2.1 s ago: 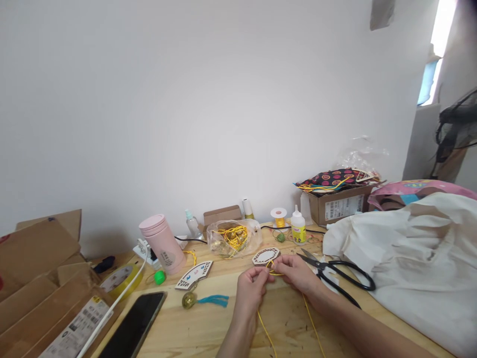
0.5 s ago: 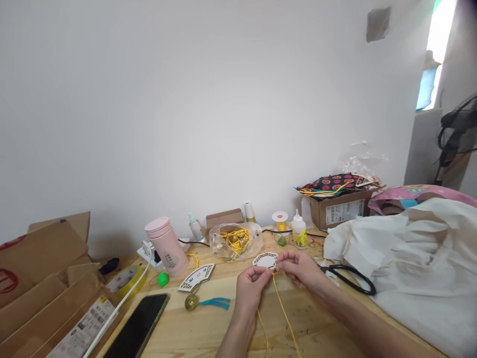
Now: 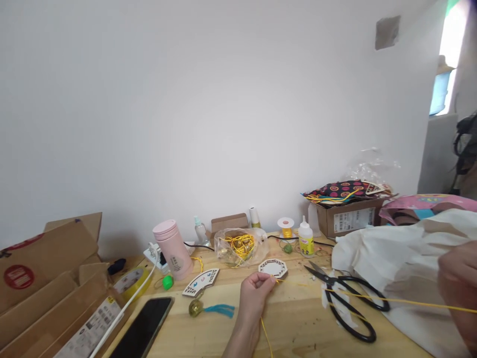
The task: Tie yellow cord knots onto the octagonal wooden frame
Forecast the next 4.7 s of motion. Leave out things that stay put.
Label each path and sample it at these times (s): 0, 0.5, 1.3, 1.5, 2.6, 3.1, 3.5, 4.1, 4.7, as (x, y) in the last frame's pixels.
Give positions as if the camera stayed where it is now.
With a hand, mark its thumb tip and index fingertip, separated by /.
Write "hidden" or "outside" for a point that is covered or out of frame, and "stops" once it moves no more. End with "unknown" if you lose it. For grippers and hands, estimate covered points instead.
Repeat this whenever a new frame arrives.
left hand: (278, 276)/(273, 279) (273, 273)/(269, 276) (280, 282)/(282, 281) (282, 283)/(284, 279) unknown

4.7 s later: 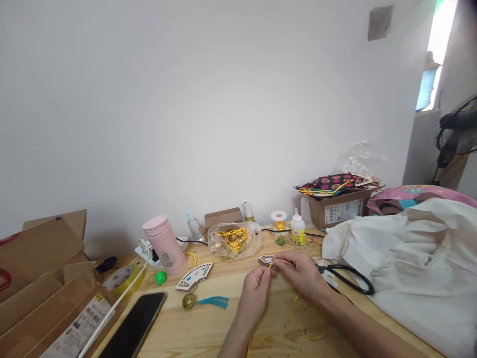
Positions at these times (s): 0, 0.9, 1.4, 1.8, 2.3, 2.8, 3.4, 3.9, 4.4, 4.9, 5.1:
long yellow cord: (271, 266) (275, 271) (273, 269) (271, 271) (275, 275) (268, 274) (272, 276) (274, 280) (273, 284) stops
left hand: (271, 268)/(278, 274) (277, 274)/(286, 279) (275, 274)/(279, 280) (276, 270)/(272, 291) (276, 270)/(276, 288) (271, 272)/(273, 273) (273, 272)/(267, 255) (267, 272)/(262, 259) (266, 280)/(269, 270) (268, 284)/(274, 290) (270, 283)/(272, 292)
right hand: (276, 259)/(269, 262) (276, 261)/(273, 264) (280, 261)/(270, 265) (278, 277)/(268, 271) (278, 275)/(278, 276) (276, 275)/(274, 284) (276, 272)/(282, 288) (294, 252)/(302, 266) (281, 268)/(290, 279) (281, 293)/(278, 294) (281, 293)/(278, 296)

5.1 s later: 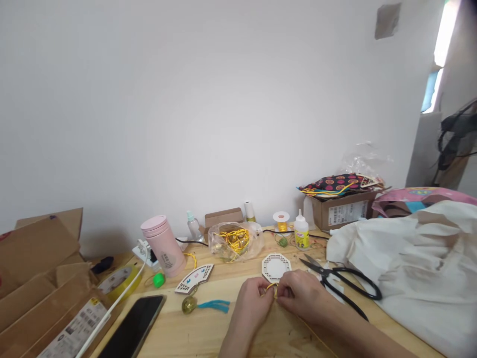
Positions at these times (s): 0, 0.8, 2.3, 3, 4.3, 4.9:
long yellow cord: (274, 287) (271, 272) (276, 272) stops
left hand: (273, 286)/(276, 296) (268, 268)/(270, 275) (273, 273)/(275, 273) (273, 272)/(272, 276) stops
right hand: (285, 297)/(281, 300) (282, 275)/(285, 283) (294, 246)/(291, 247) (283, 260)/(282, 252) (280, 264)/(284, 280) (282, 279)/(277, 276)

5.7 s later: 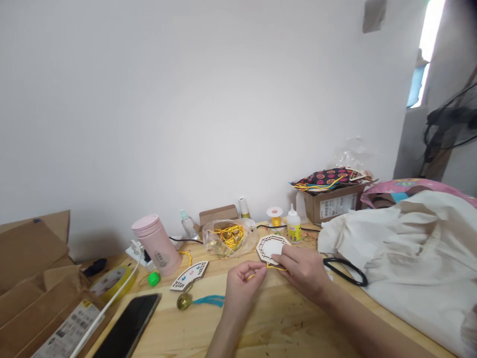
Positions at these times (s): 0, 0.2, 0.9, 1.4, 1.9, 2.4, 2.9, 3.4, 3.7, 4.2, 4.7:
octagonal wooden frame: (273, 250) (272, 248) (275, 266) (277, 269) (277, 269) (278, 268) (276, 267) (273, 264) (272, 263) (273, 264) (275, 266)
long yellow cord: (270, 266) (268, 266) (268, 265) (273, 276) (274, 276) (274, 274) (269, 270) (268, 269) (266, 268) (267, 266) (270, 270)
left hand: (269, 267)/(267, 269) (269, 270)/(267, 268) (263, 264)/(267, 266) (271, 273)/(275, 279) (272, 273)/(278, 276) (275, 277)/(278, 279) (271, 271)/(273, 276) (271, 272)/(275, 274) (269, 271)/(273, 273) (268, 268)/(270, 264) (271, 271)/(272, 268)
right hand: (278, 259)/(276, 260) (277, 259)/(276, 259) (278, 268)/(273, 267) (272, 260)/(274, 268) (273, 259)/(267, 256) (274, 255)/(270, 250) (276, 251)/(271, 247) (276, 253)/(273, 245) (276, 250)/(272, 240) stops

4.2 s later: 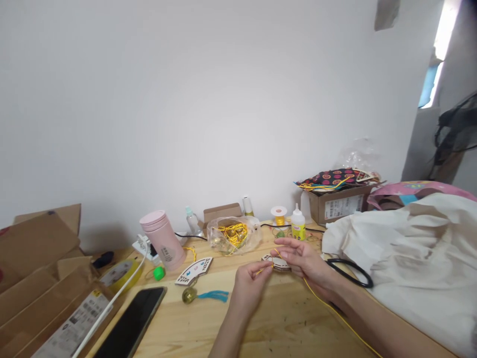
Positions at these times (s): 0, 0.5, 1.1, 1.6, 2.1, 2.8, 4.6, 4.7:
left hand: (272, 266)/(274, 262) (275, 269)/(276, 266) (274, 268)/(271, 269) (272, 268)/(272, 271) (276, 271)/(275, 273) (268, 265)/(266, 268) (267, 265)/(260, 260) (267, 265)/(260, 259)
right hand: (280, 252)/(275, 242) (281, 250)/(277, 239) (279, 254)/(274, 240) (279, 255)/(274, 240) (273, 272)/(262, 255) (272, 270)/(264, 266) (281, 266)/(279, 263) (274, 272)/(272, 261)

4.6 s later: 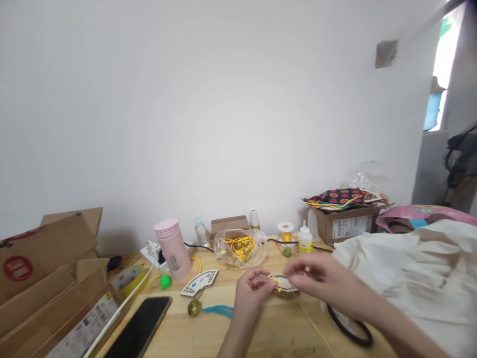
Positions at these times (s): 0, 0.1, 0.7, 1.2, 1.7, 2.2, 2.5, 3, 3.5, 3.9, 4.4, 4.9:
octagonal wooden frame: (283, 283) (283, 282) (282, 280) (288, 286) (284, 283) (285, 286) (284, 288) (286, 287) (291, 295) (290, 293) (294, 299) (295, 304)
long yellow cord: (278, 287) (276, 284) (279, 284) (279, 280) (278, 276) (279, 277) (281, 278) (282, 279) (285, 286) (284, 283) (286, 290) (287, 289)
left hand: (276, 281)/(269, 275) (276, 281)/(269, 274) (277, 283)/(279, 285) (280, 282)/(280, 283) (277, 277)/(276, 276) (277, 279)/(276, 280) (280, 281)/(283, 279) (280, 283)/(282, 283) (285, 290)/(285, 286) (286, 290)/(284, 284) (288, 293)/(287, 292) (285, 291)/(286, 293)
right hand: (291, 282)/(289, 279) (284, 288)/(281, 277) (285, 275)/(290, 293) (292, 263)/(288, 275) (296, 260)/(289, 265) (291, 263)/(288, 275) (284, 278)/(281, 284) (287, 273)/(294, 286) (289, 273)/(300, 289) (290, 272)/(297, 288) (288, 275)/(291, 290) (288, 273)/(287, 284)

